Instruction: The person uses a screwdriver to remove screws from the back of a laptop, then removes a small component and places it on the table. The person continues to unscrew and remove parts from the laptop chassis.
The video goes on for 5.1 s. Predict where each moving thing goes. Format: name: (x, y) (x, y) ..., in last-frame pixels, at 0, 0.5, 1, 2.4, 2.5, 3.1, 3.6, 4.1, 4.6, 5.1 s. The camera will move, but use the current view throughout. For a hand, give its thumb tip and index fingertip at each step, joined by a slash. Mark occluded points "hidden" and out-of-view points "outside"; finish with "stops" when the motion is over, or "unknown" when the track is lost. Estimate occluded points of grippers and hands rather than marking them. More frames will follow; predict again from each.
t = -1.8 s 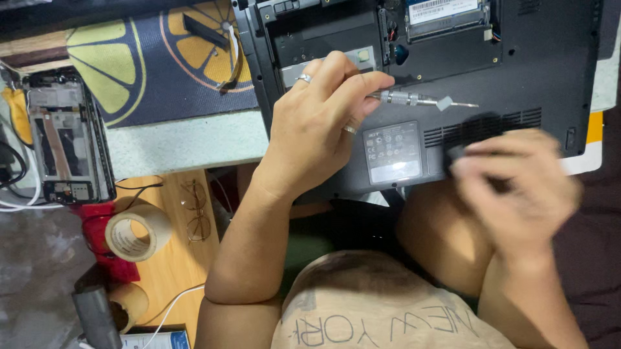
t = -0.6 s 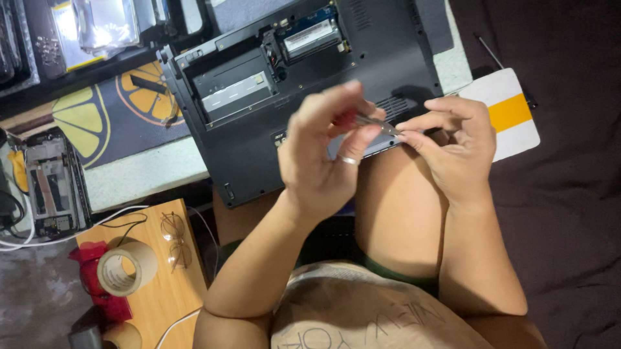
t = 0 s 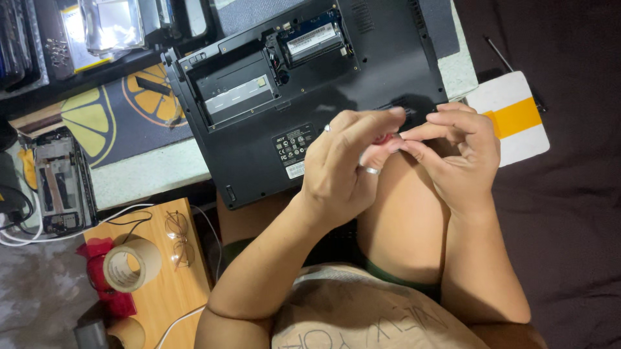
silver precision screwdriver with red cap: (385, 140) (391, 141) (412, 158) (413, 150) (418, 156) hidden hidden hidden hidden hidden
left hand: (393, 138)/(384, 115) (399, 139)/(388, 116) (395, 147)/(415, 129) (409, 155)/(437, 140) (409, 162)/(448, 144) (402, 150)/(412, 125) (404, 138)/(411, 123) (404, 141)/(406, 123) (405, 149)/(424, 128) (407, 150)/(431, 128)
right hand: (402, 139)/(437, 118) (397, 144)/(421, 120) (400, 140)/(410, 112) (403, 143)/(407, 112) (405, 147)/(404, 117) (400, 152)/(401, 118) (404, 148)/(401, 113) (399, 151)/(399, 117) (404, 148)/(399, 120) (406, 145)/(395, 120)

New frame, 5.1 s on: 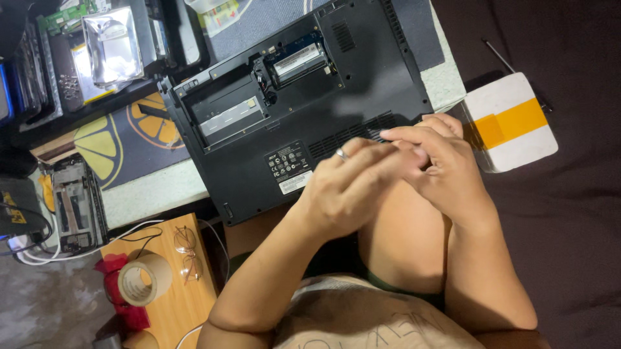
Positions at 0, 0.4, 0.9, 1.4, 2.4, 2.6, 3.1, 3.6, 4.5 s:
silver precision screwdriver with red cap: hidden hidden (378, 150) (370, 159) (366, 161) (365, 162) hidden hidden (255, 57)
left hand: (397, 165)/(415, 144) (395, 160)/(418, 143) (408, 174)/(416, 152) (392, 162)/(426, 143) (387, 165)/(416, 138) (391, 159)/(419, 140) (396, 160)/(426, 145) (397, 167)/(423, 151) (234, 37)/(208, 10)
right hand: (402, 158)/(387, 134) (397, 161)/(388, 132) (387, 166)/(393, 132) (386, 167)/(393, 152) (390, 162)/(398, 153) (393, 165)/(398, 152) (390, 161)/(399, 153) (395, 170)/(402, 158) outside

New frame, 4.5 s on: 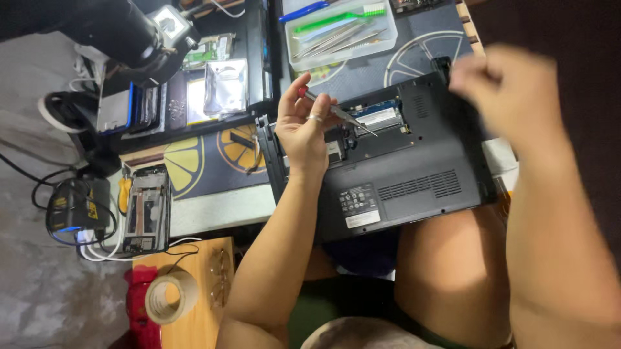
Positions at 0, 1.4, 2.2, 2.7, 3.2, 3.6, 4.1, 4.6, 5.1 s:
silver precision screwdriver with red cap: (336, 111) (339, 113) (411, 160) (527, 216) hidden hidden hidden hidden (518, 201)
left hand: (324, 93)/(307, 71) (337, 99)/(319, 74) (409, 151)/(392, 129) (529, 215)/(532, 198) (511, 213)/(530, 202) (516, 206)/(552, 191) (528, 223)/(576, 215) (510, 216)/(535, 198) (519, 201)/(551, 193)
right hand: (457, 81)/(460, 71) (489, 79)/(502, 83) (502, 207)/(533, 195) (476, 217)/(520, 204) (493, 215)/(522, 207) (494, 214)/(516, 209) (496, 218)/(510, 214) (495, 218)/(512, 214) (491, 215)/(507, 215)

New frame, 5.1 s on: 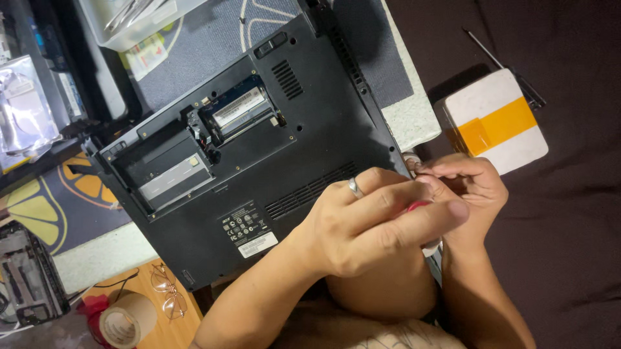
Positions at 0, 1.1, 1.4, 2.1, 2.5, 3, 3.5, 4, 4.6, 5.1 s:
silver precision screwdriver with red cap: (415, 204) (425, 192) (460, 218) (443, 214) (451, 219) (332, 178) (399, 162) (419, 153) (379, 165) (361, 143)
left hand: (423, 195)/(453, 194) (431, 202)/(472, 193) (441, 203)/(508, 234) (431, 204)/(505, 234) (433, 204)/(524, 244) (348, 186)/(329, 163) (424, 192)/(428, 146) (420, 173)/(437, 157) (397, 156)/(372, 127) (390, 146)/(377, 129)
right hand: (422, 173)/(440, 170) (423, 172)/(438, 173) (427, 177)/(438, 172) (438, 184)/(441, 174) (438, 185)/(489, 166) (417, 177)/(436, 176) (419, 176)/(434, 169) (416, 155)/(444, 139) (381, 147)/(443, 116) (391, 151)/(443, 128)

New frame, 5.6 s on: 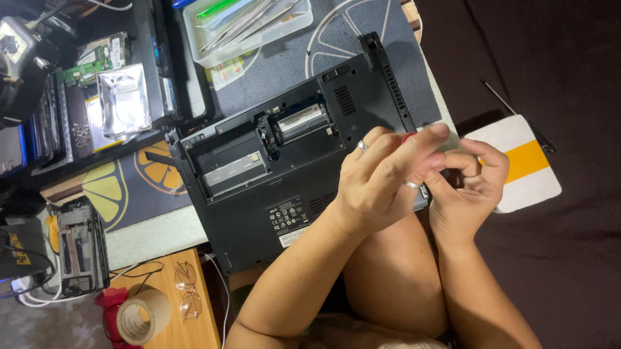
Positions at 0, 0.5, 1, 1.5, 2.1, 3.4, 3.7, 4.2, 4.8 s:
silver precision screwdriver with red cap: (408, 140) (421, 148) (430, 157) (427, 155) (431, 152) hidden hidden hidden hidden
left hand: (427, 149)/(422, 133) (435, 154)/(444, 138) (428, 153)/(459, 147) (429, 151)/(456, 143) (422, 146)/(454, 141) (441, 159)/(485, 142) (433, 157)/(478, 132) (451, 170)/(484, 147) (450, 161)/(490, 156)
right hand: (419, 167)/(463, 150) (424, 173)/(461, 141) (426, 175)/(464, 146) (433, 178)/(468, 142) (429, 177)/(463, 148) (425, 171)/(451, 148) (426, 172)/(452, 149) (426, 169)/(455, 148) (430, 162)/(448, 148)

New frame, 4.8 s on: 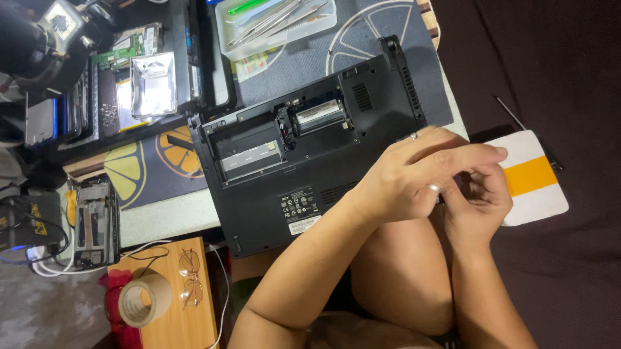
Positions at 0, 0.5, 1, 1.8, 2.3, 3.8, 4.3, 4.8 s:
left hand: (457, 161)/(495, 154) (454, 162)/(497, 149) (449, 158)/(488, 142) (463, 159)/(495, 149) (465, 165)/(506, 163) (404, 109)/(422, 74) (410, 107)/(420, 73) (410, 118)/(425, 85)
right hand: (438, 164)/(456, 152) (439, 160)/(451, 167) (435, 160)/(473, 149) (452, 169)/(466, 146) (459, 166)/(456, 176) (403, 164)/(420, 135) (403, 164)/(422, 142) (428, 154)/(433, 151)

